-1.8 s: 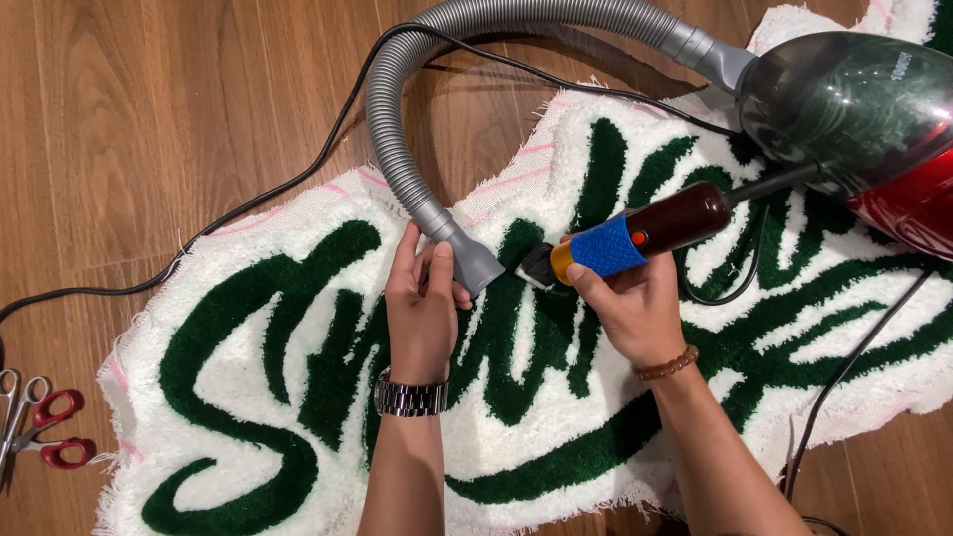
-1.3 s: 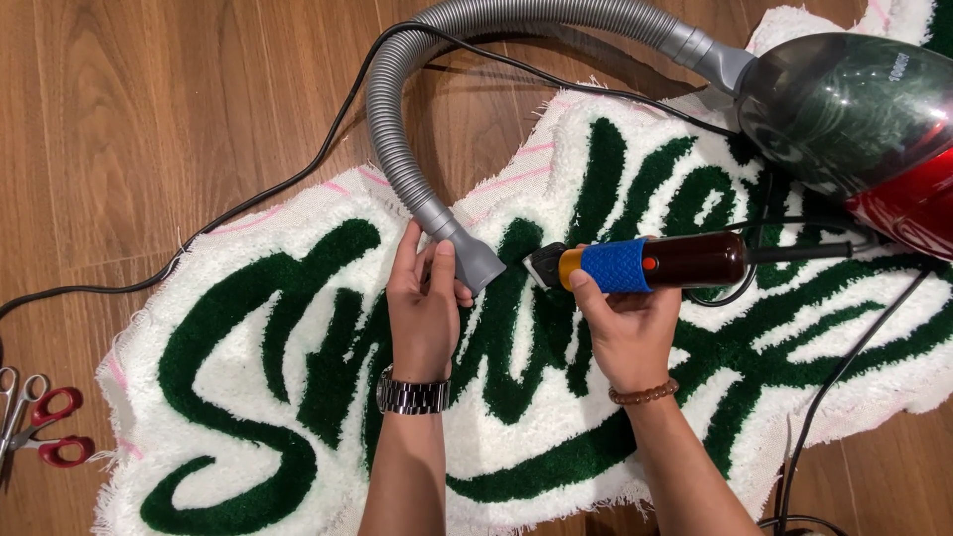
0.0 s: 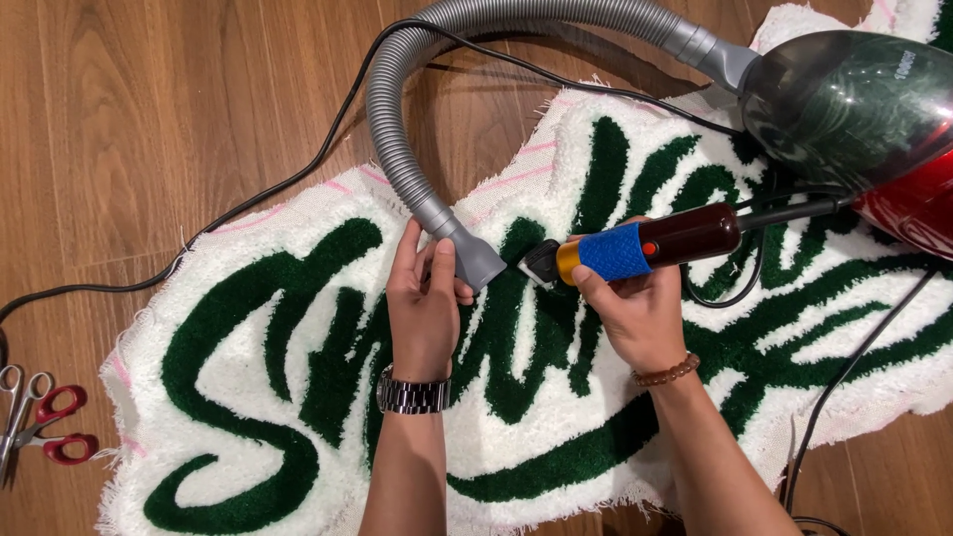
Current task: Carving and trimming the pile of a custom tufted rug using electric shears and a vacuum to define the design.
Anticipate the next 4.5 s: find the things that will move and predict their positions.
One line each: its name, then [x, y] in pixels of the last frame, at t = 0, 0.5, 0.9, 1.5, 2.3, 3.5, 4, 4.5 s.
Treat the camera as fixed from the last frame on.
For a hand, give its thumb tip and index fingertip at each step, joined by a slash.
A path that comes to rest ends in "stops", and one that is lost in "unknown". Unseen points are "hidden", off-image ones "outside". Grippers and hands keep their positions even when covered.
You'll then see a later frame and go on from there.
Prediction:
electric rug shears with blue grip: [636, 247] [626, 231] [621, 222] [599, 217] [589, 218] [595, 216] [586, 232] [592, 226]
left hand: [443, 244]/[415, 221] [440, 245]/[414, 220] [441, 243]/[414, 217] [445, 243]/[423, 221] [446, 244]/[435, 223] stops
right hand: [572, 271]/[606, 238] [569, 269]/[593, 222] [571, 272]/[590, 220] [564, 272]/[564, 232] [564, 277]/[555, 222] [572, 276]/[562, 217] [567, 289]/[554, 235] [573, 288]/[558, 224]

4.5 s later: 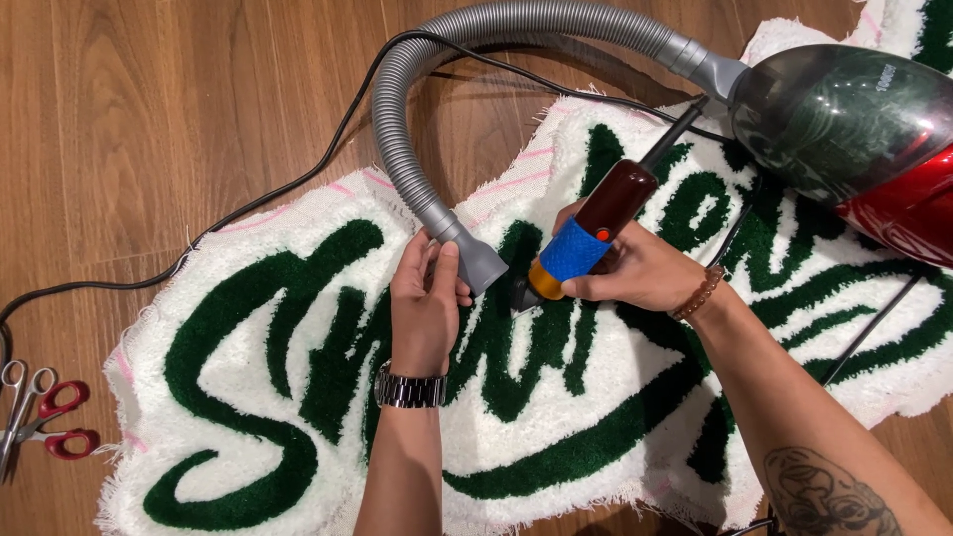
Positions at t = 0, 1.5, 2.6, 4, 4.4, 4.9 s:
electric rug shears with blue grip: [590, 234] [578, 266] [581, 277] [590, 278] [582, 293] [587, 294]
right hand: [570, 294]/[556, 232] [563, 322]/[547, 265] [564, 330]/[553, 270] [567, 333]/[561, 276] [562, 351]/[552, 290] [561, 351]/[558, 288]

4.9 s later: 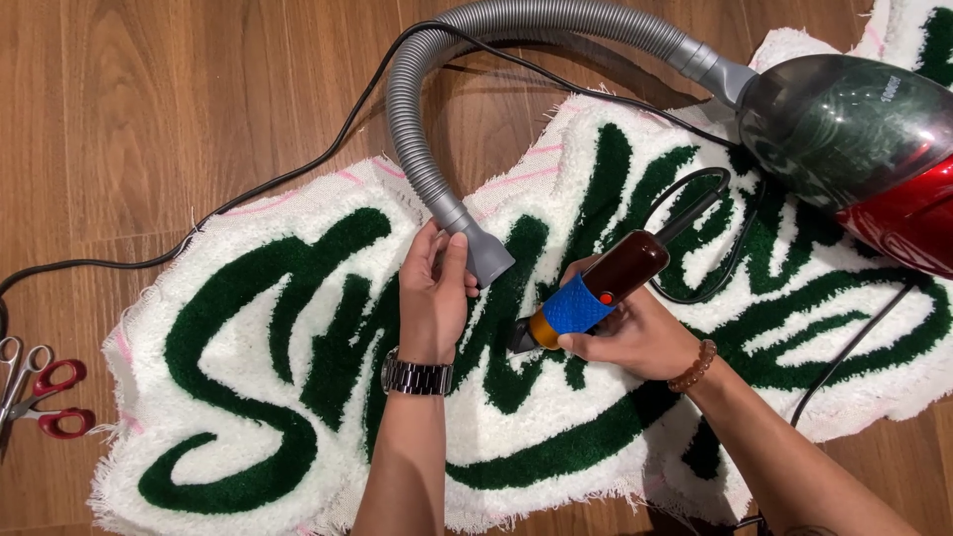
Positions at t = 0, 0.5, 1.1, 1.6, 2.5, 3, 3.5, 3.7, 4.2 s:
electric rug shears with blue grip: [593, 292] [597, 293] [592, 311] [599, 315] [604, 321] [693, 275] [709, 283] [710, 295] [730, 291]
grey vacuum hose with nozzle: [402, 88] [402, 88] [402, 89] [402, 90] [405, 90] [464, 102] [427, 90] [464, 94] [424, 77]
left hand: [457, 239]/[444, 218] [456, 239]/[443, 217] [458, 239]/[443, 218] [458, 238]/[443, 217] [460, 239]/[448, 219] [510, 350]/[505, 314] [516, 279]/[503, 256] [526, 337]/[515, 300] [521, 258]/[494, 223]
right hand: [564, 347]/[564, 285] [566, 345]/[569, 288] [556, 361]/[565, 306] [563, 359]/[573, 310] [560, 361]/[579, 312] [644, 296]/[664, 276] [665, 291]/[681, 286] [657, 295]/[670, 292] [673, 293]/[703, 290]

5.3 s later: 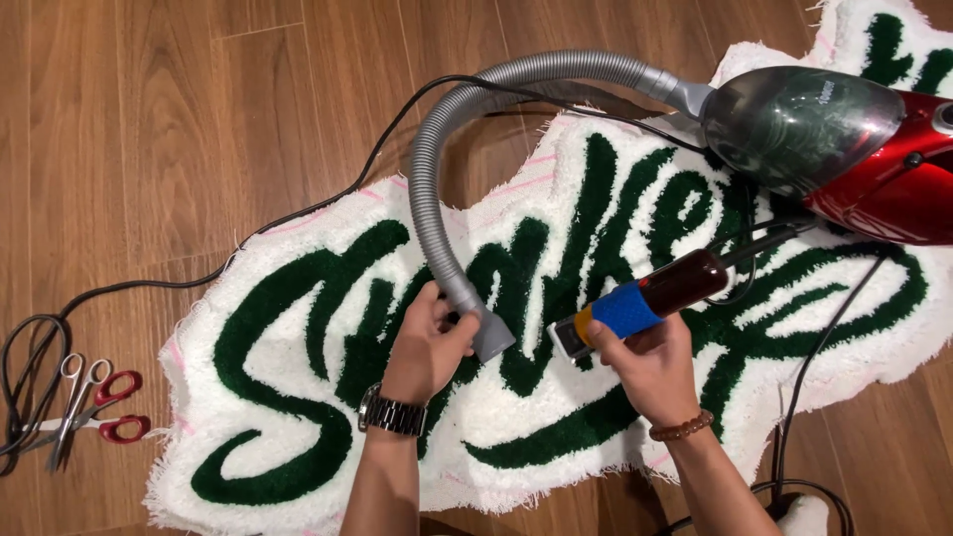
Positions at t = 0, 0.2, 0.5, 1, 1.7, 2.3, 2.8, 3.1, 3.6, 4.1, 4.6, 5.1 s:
electric rug shears with blue grip: [642, 302] [625, 323] [624, 341] [577, 313] [592, 327] [634, 352] [606, 345] [608, 356] [611, 371] [609, 386] [617, 403] [609, 379]
left hand: [479, 315]/[456, 284] [493, 306]/[479, 280] [504, 312]/[497, 280] [503, 300]/[493, 276] stops
right hand: [595, 326]/[618, 298] [576, 345]/[603, 318] [573, 359]/[605, 324] [537, 350]/[562, 325] [542, 343]/[573, 335] [576, 356]/[598, 352] [553, 360]/[585, 341] [557, 363]/[579, 354] [558, 366]/[574, 364] [562, 371]/[572, 377] [573, 388]/[588, 389] [560, 372]/[585, 369]

